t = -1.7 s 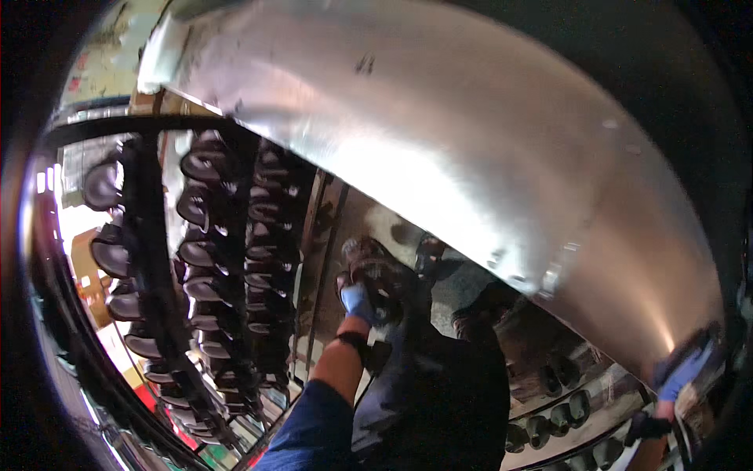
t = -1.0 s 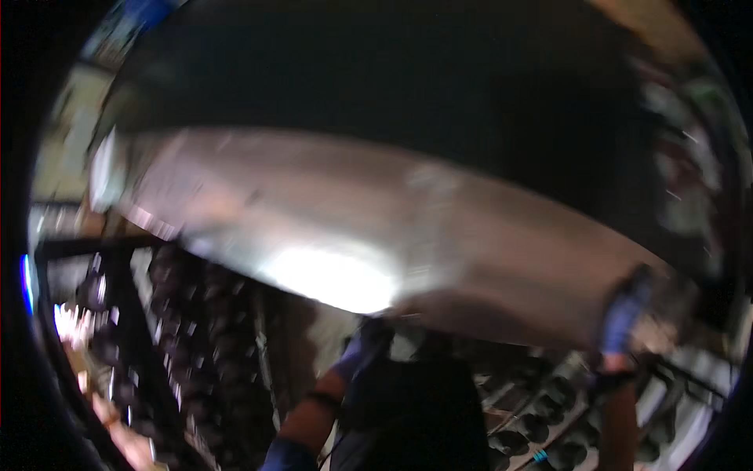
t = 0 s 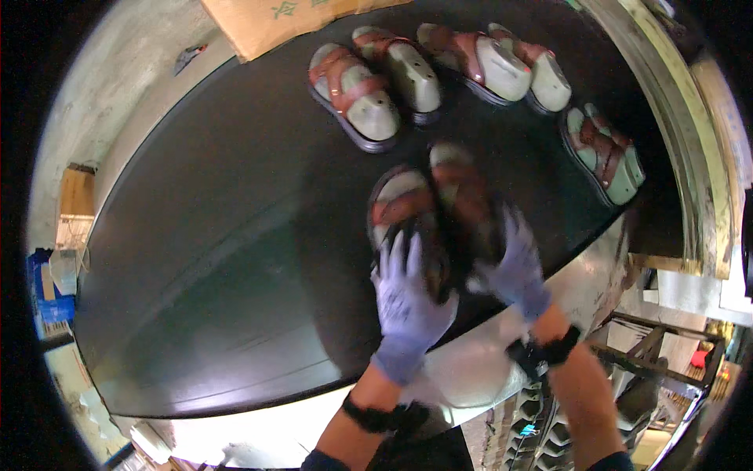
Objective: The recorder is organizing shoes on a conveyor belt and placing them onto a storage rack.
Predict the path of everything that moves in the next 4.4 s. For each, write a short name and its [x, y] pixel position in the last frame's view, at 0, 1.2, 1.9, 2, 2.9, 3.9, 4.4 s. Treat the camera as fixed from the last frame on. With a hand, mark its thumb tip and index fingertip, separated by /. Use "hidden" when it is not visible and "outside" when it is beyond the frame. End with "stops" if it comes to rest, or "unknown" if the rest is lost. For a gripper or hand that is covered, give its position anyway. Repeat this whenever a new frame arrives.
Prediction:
green shoe last: [409, 230] [488, 408] hidden hidden hidden hidden hidden
green shoe last: [473, 218] [490, 424] hidden hidden hidden hidden hidden
green shoe last: [365, 108] [365, 108] [365, 108] [365, 108] [299, 145] [505, 432] hidden
green shoe last: [412, 78] [412, 78] [412, 78] [412, 78] [373, 129] [510, 436] hidden
brown strap sandal: [402, 214] hidden [244, 344] stops
brown strap sandal: [461, 198] hidden [318, 325] stops
brown strap sandal: [348, 94] [348, 94] [348, 94] [348, 94] [292, 128] [315, 275] [332, 338]
brown strap sandal: [392, 64] [392, 64] [392, 64] [392, 64] [356, 115] [377, 252] [389, 316]
left hand: [449, 287]/[415, 232] [493, 408]/[493, 396] [510, 431]/[509, 421] [529, 423]/[529, 409] [329, 163]/[290, 131] [507, 427]/[508, 423] [510, 438]/[510, 429]
right hand: [474, 261]/[506, 207] [476, 429]/[481, 420] [516, 417]/[519, 405] [542, 415]/[548, 394] [387, 158]/[403, 105] [496, 439]/[503, 433] [506, 427]/[503, 418]

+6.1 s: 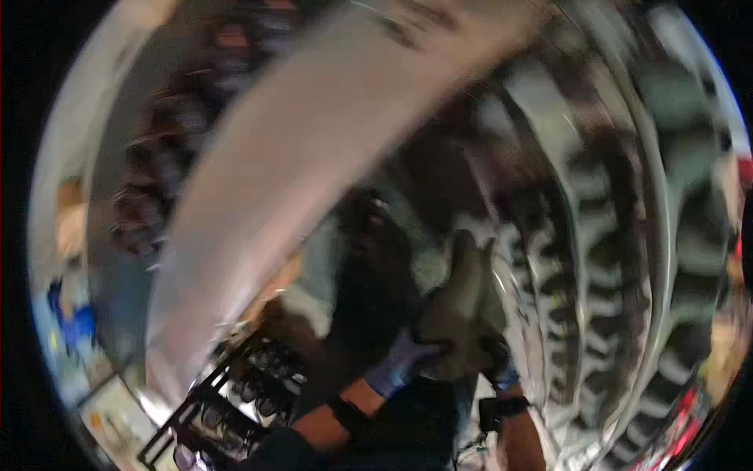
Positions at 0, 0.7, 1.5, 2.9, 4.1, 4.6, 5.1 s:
green shoe last: outside outside outside [243, 12] [510, 398] [549, 355] hidden
green shoe last: outside outside outside outside [503, 411] [541, 357] hidden
left hand: [454, 341]/[444, 311] [532, 345]/[532, 338] outside [305, 101]/[251, 85] [481, 383]/[477, 377] [533, 340]/[539, 340] [519, 338]/[518, 332]
right hand: [499, 338]/[495, 321] [525, 353]/[533, 344] outside outside [485, 410]/[487, 400] [546, 358]/[549, 359] [497, 371]/[495, 367]

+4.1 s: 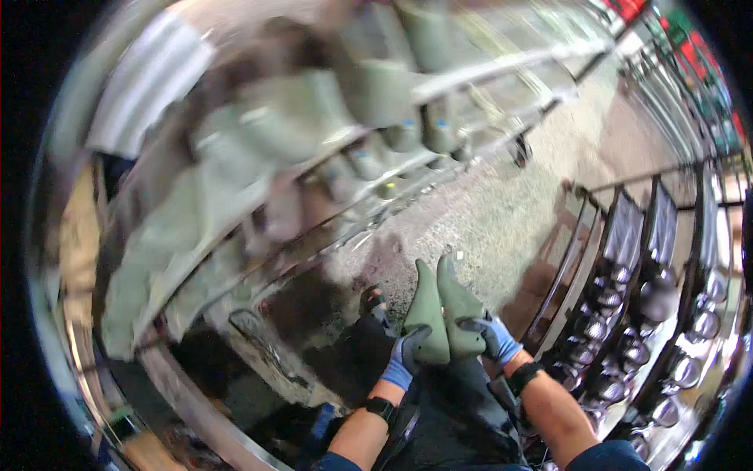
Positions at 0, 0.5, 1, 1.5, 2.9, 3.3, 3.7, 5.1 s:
green shoe last: [425, 316] [414, 191] hidden hidden hidden hidden hidden hidden
green shoe last: [459, 309] [442, 187] hidden hidden hidden hidden hidden hidden
brown strap sandal: outside outside outside outside [485, 427] [505, 346] hidden hidden
brown strap sandal: outside outside outside outside [466, 418] [491, 342] hidden hidden
brown strap sandal: outside outside outside outside [427, 457] [458, 396] hidden hidden
brown strap sandal: outside outside outside outside [401, 452] [433, 400] hidden hidden
brown strap sandal: outside outside outside outside outside hidden hidden [421, 415]
brown strap sandal: outside outside outside outside outside hidden hidden [402, 436]
brown strap sandal: [223, 470] [223, 470] [223, 470] [223, 470] [223, 470] hidden hidden outside
brown strap sandal: hidden hidden hidden [199, 447] [199, 447] hidden hidden outside
left hand: [427, 332]/[431, 325] [427, 199]/[427, 188] [395, 258]/[392, 256] [334, 456]/[330, 453] [479, 426]/[480, 423] [514, 346]/[507, 339] [490, 382]/[487, 377] [426, 440]/[429, 432]
right hand: [466, 325]/[459, 314] [448, 173]/[454, 163] [457, 261]/[461, 253] [366, 406]/[359, 387] [399, 467]/[400, 464] [454, 408]/[449, 406] [460, 413]/[458, 413] outside

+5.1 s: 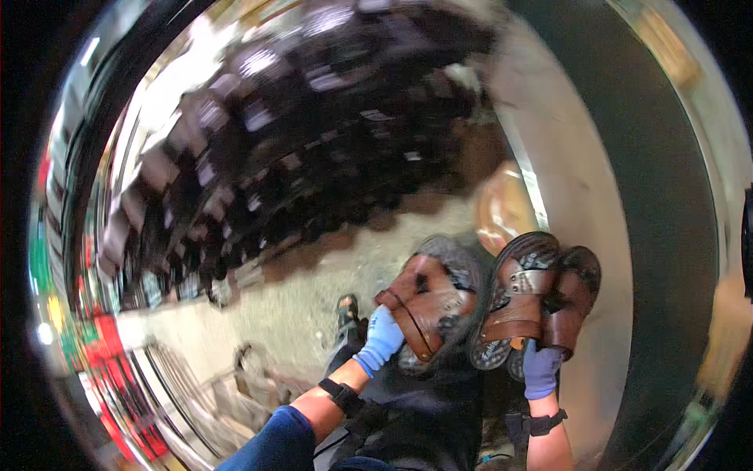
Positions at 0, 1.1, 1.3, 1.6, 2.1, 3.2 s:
left hand: [403, 315]/[401, 310] [265, 309]/[271, 308] [307, 376]/[312, 376] [370, 434]/[373, 431] outside unknown
right hand: [529, 340]/[547, 325] [338, 280]/[341, 276] [366, 319]/[370, 313] [408, 311]/[406, 303] [474, 317]/[466, 313] unknown

